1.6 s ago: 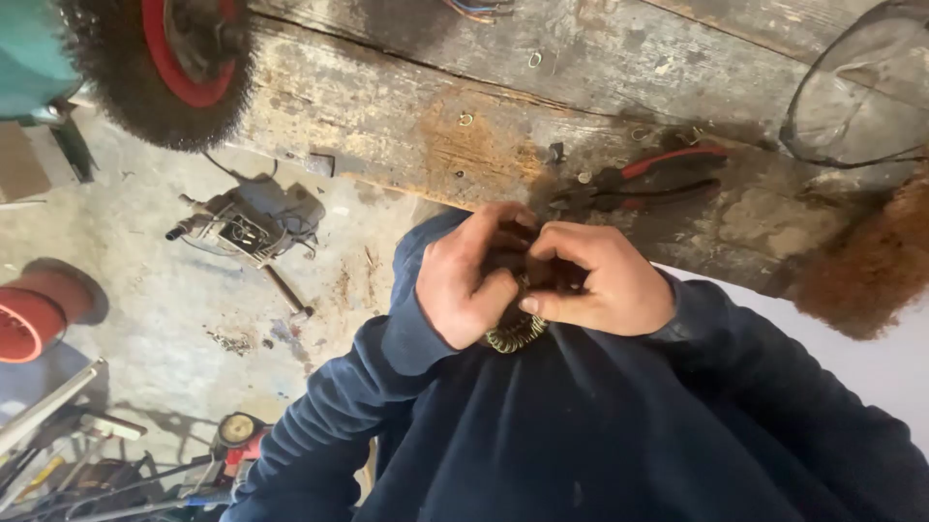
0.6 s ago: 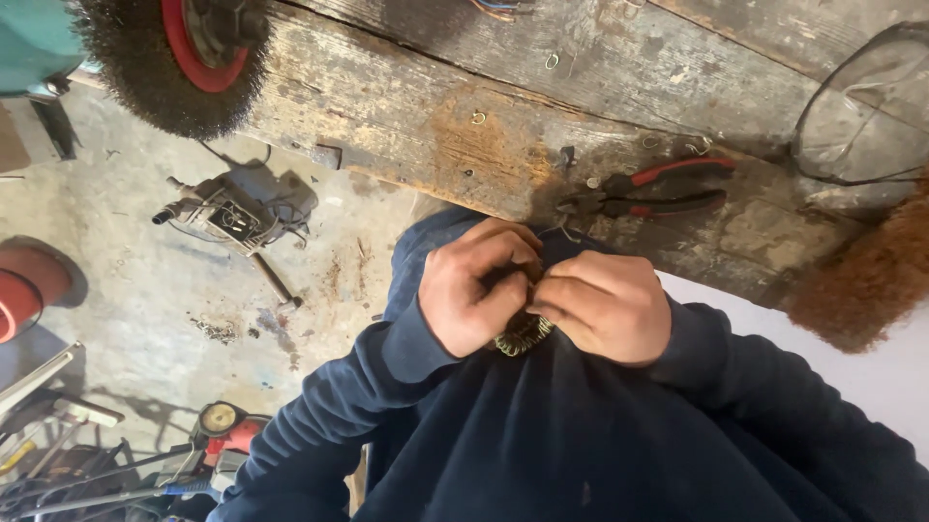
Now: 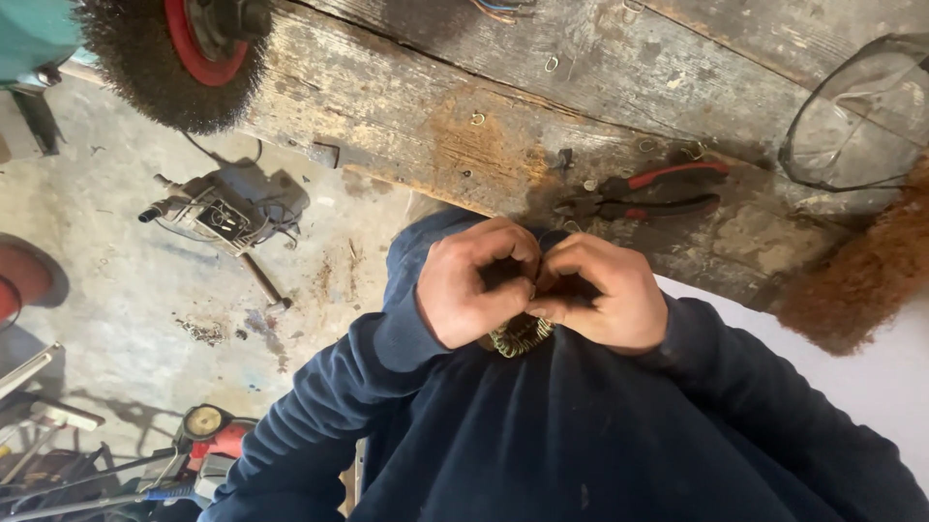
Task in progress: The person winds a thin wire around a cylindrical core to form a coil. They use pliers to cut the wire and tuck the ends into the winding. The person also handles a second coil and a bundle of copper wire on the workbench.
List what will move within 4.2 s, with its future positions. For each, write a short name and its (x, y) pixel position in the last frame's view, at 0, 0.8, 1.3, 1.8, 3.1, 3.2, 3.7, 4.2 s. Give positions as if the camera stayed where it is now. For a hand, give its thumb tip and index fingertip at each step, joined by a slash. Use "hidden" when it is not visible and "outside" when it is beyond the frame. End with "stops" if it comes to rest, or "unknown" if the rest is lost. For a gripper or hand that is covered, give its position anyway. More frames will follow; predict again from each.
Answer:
wire-wound cylindrical coil: (518, 322) (520, 316) (516, 315) (512, 313) (503, 310) stops
thin pale wire strand: hidden (533, 277) (527, 276) (521, 273) (517, 298) (513, 301) stops
left hand: (521, 288)/(527, 268) (526, 271)/(526, 256) (517, 267)/(520, 263) (508, 254)/(514, 249) (495, 261)/(503, 261) (498, 260)/(505, 260) (495, 279)/(503, 278) (487, 281)/(514, 213)
right hand: (535, 309)/(547, 274) (535, 303)/(556, 271) (533, 299)/(537, 269) (530, 291)/(531, 267) (543, 347)/(540, 328) (531, 358)/(532, 333) (536, 291)/(539, 258) (518, 281)/(515, 262)

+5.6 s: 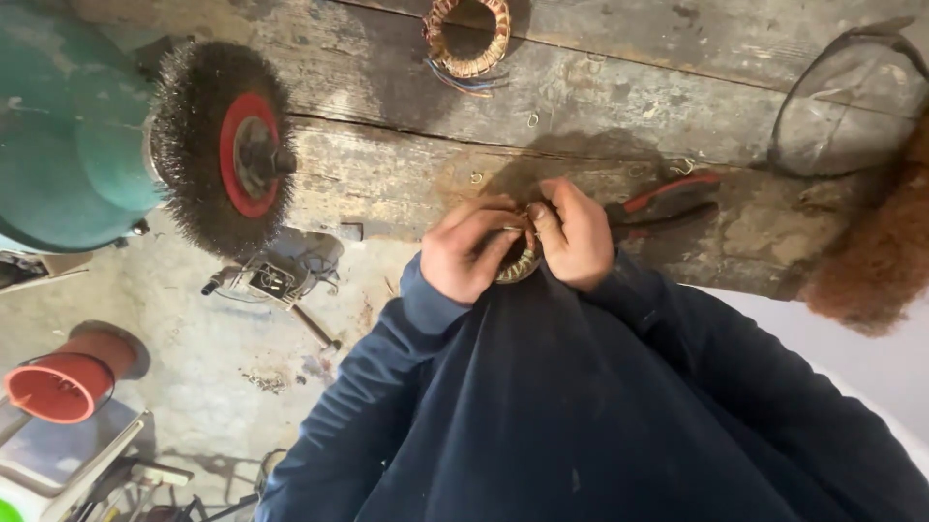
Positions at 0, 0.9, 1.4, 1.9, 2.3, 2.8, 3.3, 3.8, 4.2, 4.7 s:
wire-wound cylindrical coil: (511, 252) (494, 252) (495, 255) (495, 254) (508, 248) (506, 256) (482, 260) (472, 254) stops
red-handled pliers: (653, 207) (653, 207) (653, 207) (653, 207) (653, 207) (615, 228) (542, 281) (523, 270) (513, 279) (516, 270)
thin pale wire strand: (515, 231) (499, 259) (500, 262) (504, 254) (515, 247) (506, 257) (486, 257) (477, 247) (470, 249) (468, 242)
left hand: (510, 235)/(513, 220) (497, 297)/(502, 293) (487, 298)/(488, 300) (489, 289)/(480, 284) (508, 257)/(493, 257) (516, 296)/(512, 202) (491, 293)/(496, 209) (483, 283)/(487, 201) (476, 275)/(487, 200) (475, 275)/(487, 203)
right hand: (537, 204)/(537, 195) (531, 232)/(532, 220) (534, 238)/(535, 226) (533, 239)/(536, 217) (555, 234)/(561, 210) (631, 253)/(632, 202) (567, 310)/(570, 269) (545, 290)/(558, 254) (526, 293)/(535, 262) (541, 287)/(557, 231)

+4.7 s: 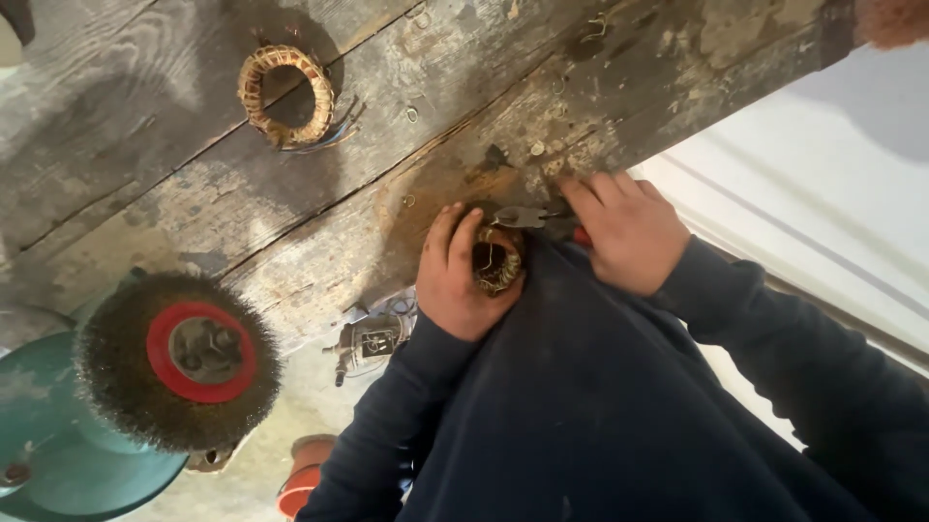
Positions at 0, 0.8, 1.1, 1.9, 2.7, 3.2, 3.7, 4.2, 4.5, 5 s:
wire-wound cylindrical coil: (493, 260) (486, 237) (485, 235) (481, 230) (481, 232) (481, 231) (480, 232) (475, 233) (473, 226) (479, 230)
red-handled pliers: (559, 223) (559, 206) (553, 196) (538, 214) (542, 201) (538, 212) (531, 222) (540, 197) (535, 188) (537, 185)
thin pale wire strand: (489, 246) (481, 226) (481, 221) (487, 180) (481, 196) (487, 181) (490, 187) (484, 177) (479, 184) (482, 172)
left hand: (516, 269)/(475, 210) (513, 249)/(472, 186) (516, 249)/(468, 183) (513, 246)/(457, 181) (512, 247)/(462, 180) (512, 249)/(463, 181) (509, 252)/(465, 182) (486, 187)/(476, 164) (462, 179)/(451, 169) (469, 175)/(462, 168)
right hand: (585, 236)/(561, 176) (597, 220)/(566, 153) (582, 214)/(566, 151) (543, 256)/(550, 190) (576, 217)/(557, 164) (554, 235)/(548, 186) (540, 264)/(530, 193) (577, 227)/(540, 155) (574, 214)/(541, 151) (570, 207)/(541, 148)

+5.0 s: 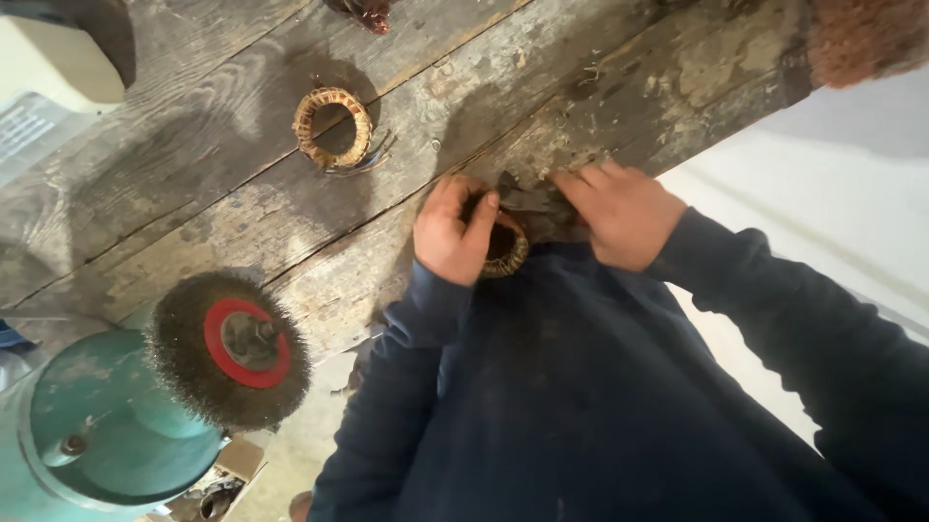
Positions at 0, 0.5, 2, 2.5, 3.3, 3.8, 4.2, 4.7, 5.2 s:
wire-wound cylindrical coil: (501, 245) (510, 243) (541, 246) (550, 235) (549, 240) (545, 234) (545, 235) (544, 235) (553, 228)
red-handled pliers: (553, 207) (553, 202) (597, 201) (593, 198) (629, 168) (601, 196) (598, 191) (594, 192) (589, 192)
thin pale wire strand: (503, 195) (505, 185) (529, 179) (519, 177) (554, 164) (543, 151) (538, 159) (529, 156) (520, 164)
left hand: (491, 196)/(485, 191) (486, 193)/(482, 194) (529, 201)/(518, 189) (520, 184)/(510, 192) (531, 190)/(519, 182) (530, 186)/(517, 183) (530, 185)/(516, 179) (529, 183)/(515, 176) (526, 177)/(515, 181)
right hand: (583, 225)/(555, 173) (557, 218)/(570, 194) (632, 199)/(583, 163) (625, 210)/(598, 175) (653, 191)/(608, 139) (640, 204)/(597, 164) (632, 186)/(587, 154) (629, 184)/(585, 156) (628, 192)/(595, 164)

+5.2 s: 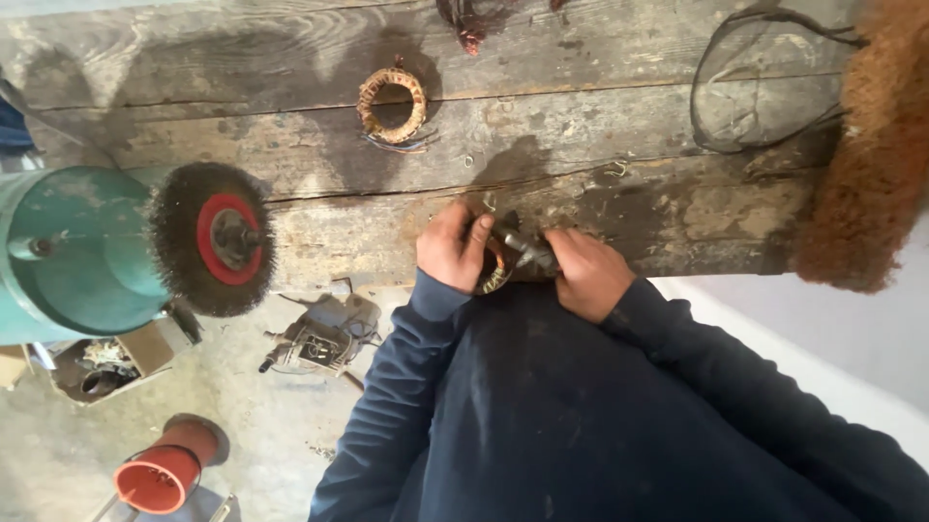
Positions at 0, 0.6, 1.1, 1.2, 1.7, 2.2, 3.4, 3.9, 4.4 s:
wire-wound cylindrical coil: (488, 267) (486, 276) (472, 276) stops
red-handled pliers: (533, 254) (641, 172) (589, 219) (586, 218) (559, 241) (635, 227) (572, 231) (575, 220) (553, 229)
thin pale wire strand: (489, 204) (534, 209) (490, 201) (485, 204) (455, 239) hidden (485, 169) (528, 198) (512, 170)
left hand: (488, 217)/(479, 216) (504, 248)/(496, 237) (505, 191)/(510, 197) (497, 191)/(494, 192) (472, 220)/(486, 223) (426, 244)/(457, 260) (512, 186)/(523, 234) (560, 232)/(564, 247) (540, 177)/(522, 232)
right hand: (563, 269)/(548, 234) (655, 207)/(656, 149) (603, 243)/(597, 200) (595, 242)/(593, 195) (529, 252)/(530, 209) (628, 256)/(645, 206) (588, 226)/(570, 190) (571, 212)/(565, 187) (579, 221)/(565, 193)

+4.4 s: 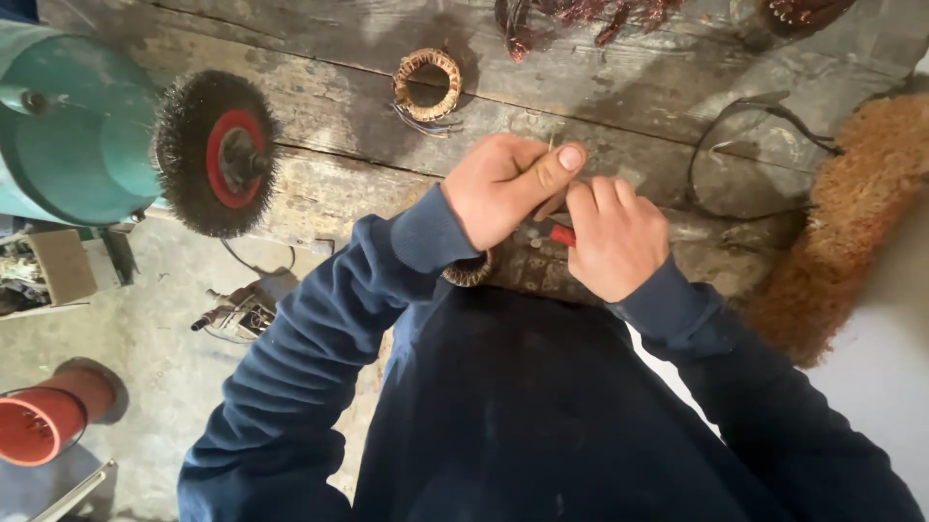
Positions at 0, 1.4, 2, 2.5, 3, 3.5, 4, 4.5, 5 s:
wire-wound cylindrical coil: (466, 267) (466, 267) (466, 267) (466, 267) (466, 267) (466, 267) (480, 252) (467, 250) (480, 249)
red-handled pliers: (557, 231) hidden (589, 202) (564, 190) (623, 172) (647, 235) (645, 249) stops
thin pale wire strand: (552, 146) hidden hidden (455, 185) (552, 287) hidden hidden hidden hidden
left hand: (579, 154)/(539, 212) (605, 270)/(601, 251) (489, 177)/(502, 183) (479, 195)/(485, 209) (578, 303)/(539, 308) (448, 196)/(430, 169) (478, 243)/(483, 213) (476, 242)/(466, 222) (504, 257)/(484, 237)
right hand: (579, 235)/(576, 202) (578, 239)/(584, 203) (598, 211)/(611, 184) (572, 203)/(591, 181) (641, 197)/(664, 171) (635, 258)/(672, 234) (497, 247)/(508, 223) (532, 225)/(538, 213) (535, 236)/(538, 204)

